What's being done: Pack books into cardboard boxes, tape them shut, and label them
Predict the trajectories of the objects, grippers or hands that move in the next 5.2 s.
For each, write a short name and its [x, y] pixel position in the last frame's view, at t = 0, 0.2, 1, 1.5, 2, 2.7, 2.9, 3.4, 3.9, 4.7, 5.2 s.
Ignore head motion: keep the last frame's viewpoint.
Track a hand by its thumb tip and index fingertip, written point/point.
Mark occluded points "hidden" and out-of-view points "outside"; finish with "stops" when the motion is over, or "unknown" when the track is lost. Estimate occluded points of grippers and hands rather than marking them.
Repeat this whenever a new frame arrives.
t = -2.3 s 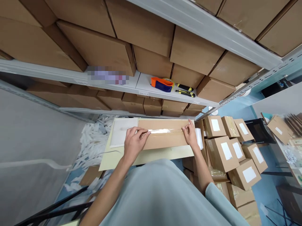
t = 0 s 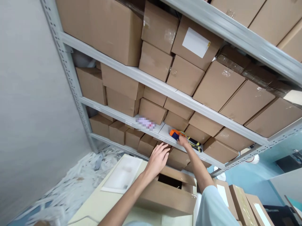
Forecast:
long brown cardboard box: [168, 190] [168, 190] [168, 190] [168, 190] [168, 190] [168, 190] [168, 190] [168, 190] [164, 183] [168, 182] [170, 185]
orange and blue tape dispenser: [176, 134] [175, 134] [169, 163] [164, 171] [166, 189] [183, 174] [180, 176] [176, 179] [174, 179] [174, 180] [207, 194]
left hand: [167, 152]/[171, 149] [165, 154]/[168, 151] [153, 168]/[154, 161] [152, 164]/[155, 165] [156, 174]/[155, 179] [150, 174]/[147, 179] [148, 175]/[145, 179] [147, 172]/[145, 175] unknown
right hand: [178, 140]/[179, 135] [177, 140]/[177, 136] [163, 172]/[165, 165] [165, 187]/[167, 176] [166, 201]/[171, 195] [182, 178]/[188, 179] [179, 181]/[183, 181] [175, 182]/[181, 183] [171, 181]/[178, 182] [173, 183]/[179, 186] [209, 194]/[213, 202]

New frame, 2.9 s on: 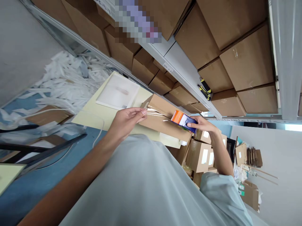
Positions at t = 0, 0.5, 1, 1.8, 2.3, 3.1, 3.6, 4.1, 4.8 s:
long brown cardboard box: [165, 119] [165, 119] [165, 116] [176, 119] [181, 124] [166, 118] stops
orange and blue tape dispenser: [184, 121] [180, 121] [177, 121] [177, 122] [202, 138] [190, 136] [202, 107] [197, 94] [190, 74]
left hand: [150, 111]/[144, 112] [147, 105]/[143, 107] unknown
right hand: [187, 127]/[188, 126] [181, 126]/[184, 126] [177, 125]/[181, 125] [180, 128]/[182, 129] [208, 142]/[206, 144] [192, 141]/[195, 141] [205, 116]/[207, 112] unknown

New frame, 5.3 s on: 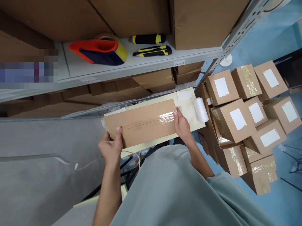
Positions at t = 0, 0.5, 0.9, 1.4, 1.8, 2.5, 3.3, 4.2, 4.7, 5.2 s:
long brown cardboard box: [142, 124] [149, 120] [146, 128] [154, 115] [157, 119] [152, 120] [152, 114] [155, 116] [156, 118] [157, 113]
left hand: [120, 128]/[118, 129] [108, 130]/[115, 127] [50, 194]/[63, 157] [133, 157]/[128, 147] unknown
right hand: [173, 110]/[175, 107] [177, 113]/[172, 107] [189, 160]/[182, 133] [177, 142]/[179, 137] [170, 126]/[176, 118] [164, 123]/[167, 117] [172, 126]/[177, 117] [162, 132]/[170, 124] [162, 127]/[168, 120] [164, 135]/[171, 127]

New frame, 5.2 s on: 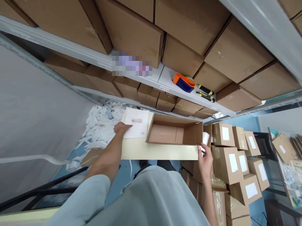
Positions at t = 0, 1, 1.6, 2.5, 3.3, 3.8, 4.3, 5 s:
long brown cardboard box: [175, 131] [168, 132] [168, 132] [168, 132] [173, 134] [162, 141] [162, 140] [161, 143]
white book: [136, 123] [172, 115] [190, 127] [171, 137] [167, 147] [167, 147] hidden hidden
left hand: [132, 126]/[125, 123] [164, 121]/[150, 109] [187, 127]/[191, 121] [165, 137]/[165, 137] [148, 139]/[146, 135] [135, 153]/[137, 143] [148, 142]/[147, 137] [147, 142]/[147, 141]
right hand: [200, 147]/[200, 145] [190, 131]/[187, 110] [193, 130]/[193, 128] unknown

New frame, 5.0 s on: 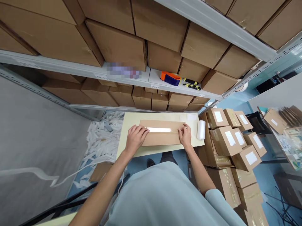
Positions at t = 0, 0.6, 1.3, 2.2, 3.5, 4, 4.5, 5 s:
long brown cardboard box: [162, 132] [160, 131] [158, 118] [154, 115] stops
orange and blue tape dispenser: [171, 78] [171, 78] [171, 78] [166, 81] [169, 113] [178, 100] [174, 97] [160, 98]
left hand: [148, 130]/[149, 131] [145, 127]/[143, 123] [142, 113]/[137, 109] [159, 95]/[157, 91] [163, 124]/[157, 116] [175, 107]/[168, 104] [171, 105]/[165, 102] [153, 105]/[152, 102]
right hand: [180, 129]/[180, 130] [179, 125]/[179, 127] [174, 113]/[173, 115] [167, 88]/[168, 86] [165, 124]/[164, 116] [176, 108]/[174, 104] [172, 105]/[170, 101] [156, 107]/[157, 102]

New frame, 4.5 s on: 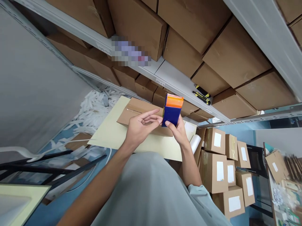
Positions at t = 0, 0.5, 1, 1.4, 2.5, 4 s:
orange and blue tape dispenser: [172, 110] [154, 106] [139, 105] [136, 114] [141, 128] [152, 114]
left hand: [164, 120]/[159, 110] [138, 114]/[142, 106] [116, 110]/[129, 104] [97, 98]/[114, 94] [128, 112]/[128, 102] [111, 107]/[101, 107]
right hand: [165, 121]/[167, 112] [141, 116]/[150, 108] [123, 115]/[137, 108] [119, 122]/[137, 118] [138, 139]/[147, 134] [150, 117]/[158, 119]

